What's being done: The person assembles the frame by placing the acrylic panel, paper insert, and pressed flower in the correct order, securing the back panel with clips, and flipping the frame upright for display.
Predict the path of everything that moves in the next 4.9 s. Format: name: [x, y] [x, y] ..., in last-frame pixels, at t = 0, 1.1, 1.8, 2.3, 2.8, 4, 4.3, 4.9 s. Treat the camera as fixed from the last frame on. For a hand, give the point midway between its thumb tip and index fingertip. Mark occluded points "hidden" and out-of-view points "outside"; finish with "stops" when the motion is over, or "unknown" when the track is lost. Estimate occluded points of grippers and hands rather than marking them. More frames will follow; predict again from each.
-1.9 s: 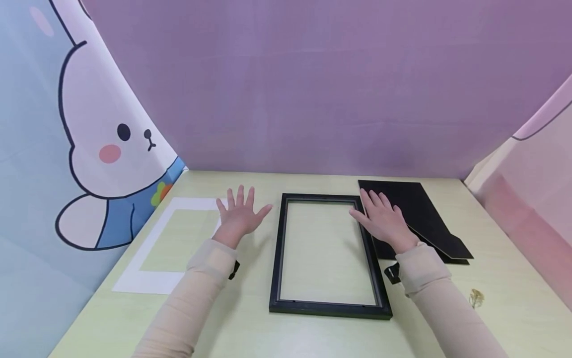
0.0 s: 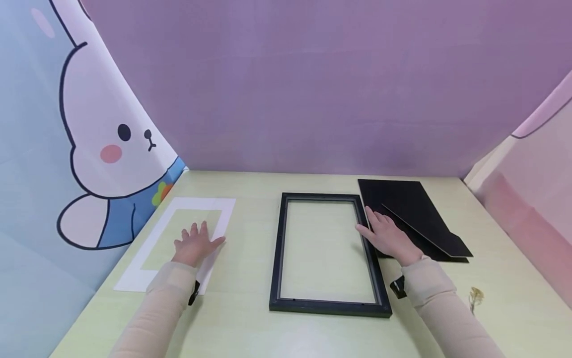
clear acrylic panel: [232, 243] [232, 243] [232, 243] [232, 243] [231, 243] [229, 228] [237, 216] [261, 206]
left hand: [210, 232] [204, 247] [203, 248] [199, 245] [197, 246] [177, 227] [190, 221] [222, 213]
right hand: [361, 217] [363, 231] [367, 239] stops

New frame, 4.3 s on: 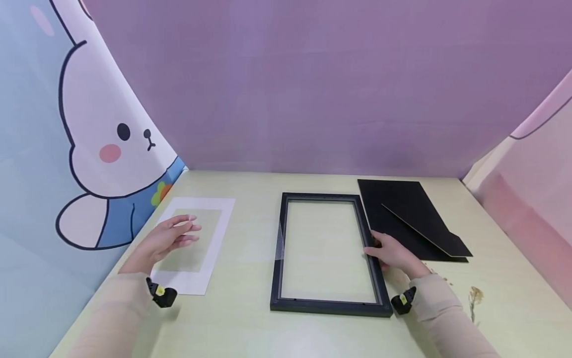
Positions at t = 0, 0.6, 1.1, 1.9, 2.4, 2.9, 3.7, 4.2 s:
clear acrylic panel: [238, 216] [262, 206] [289, 207] [321, 217] [324, 223] [326, 230] [324, 242] [325, 246]
left hand: [190, 221] [222, 213] [248, 212] [274, 219] [280, 225] [281, 229] [283, 240] [282, 247]

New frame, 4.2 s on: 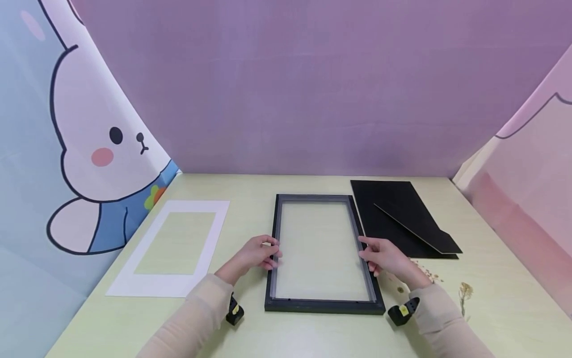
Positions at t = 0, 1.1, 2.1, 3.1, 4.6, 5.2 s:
left hand: [277, 248] [276, 242] [276, 243] [276, 245] [205, 226] [160, 239]

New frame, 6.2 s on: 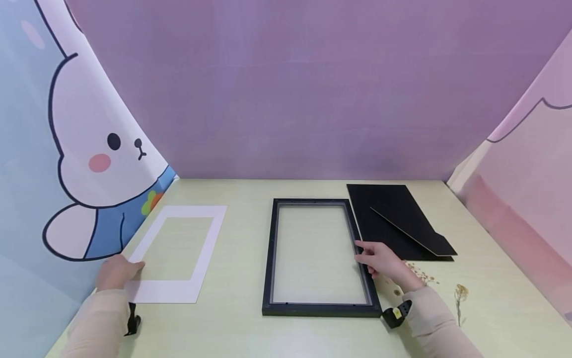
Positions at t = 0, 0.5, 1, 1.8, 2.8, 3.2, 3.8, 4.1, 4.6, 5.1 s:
white paper mat insert: [173, 249] [177, 248] [176, 248] [179, 246] [217, 215] [237, 208] [262, 204] [276, 204] [297, 208] [307, 218]
left hand: [129, 268] [129, 269] [128, 268] [127, 262] [169, 230] [188, 222] [213, 216] [226, 216] [248, 219] [257, 226]

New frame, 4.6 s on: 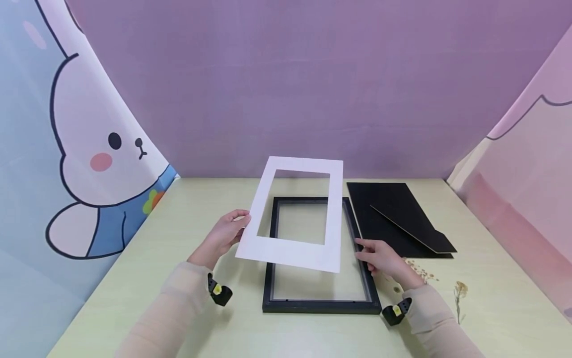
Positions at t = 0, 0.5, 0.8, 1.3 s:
white paper mat insert: [297, 206] [306, 216] [307, 220] [313, 229]
left hand: [248, 217] [257, 224] [262, 228] [269, 236]

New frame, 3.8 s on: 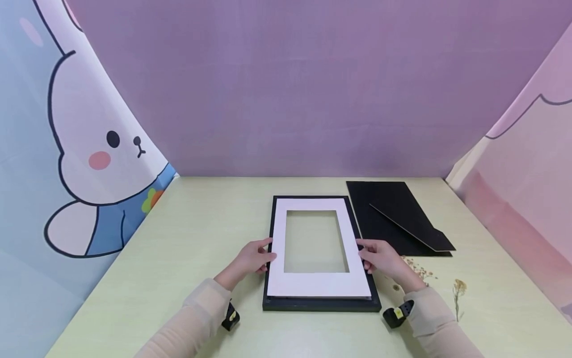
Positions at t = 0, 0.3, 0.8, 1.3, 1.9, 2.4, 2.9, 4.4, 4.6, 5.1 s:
right hand: [356, 247] [357, 247] [354, 247] [353, 248] [354, 248] [354, 248] [362, 246] [418, 265] [420, 271] [419, 289]

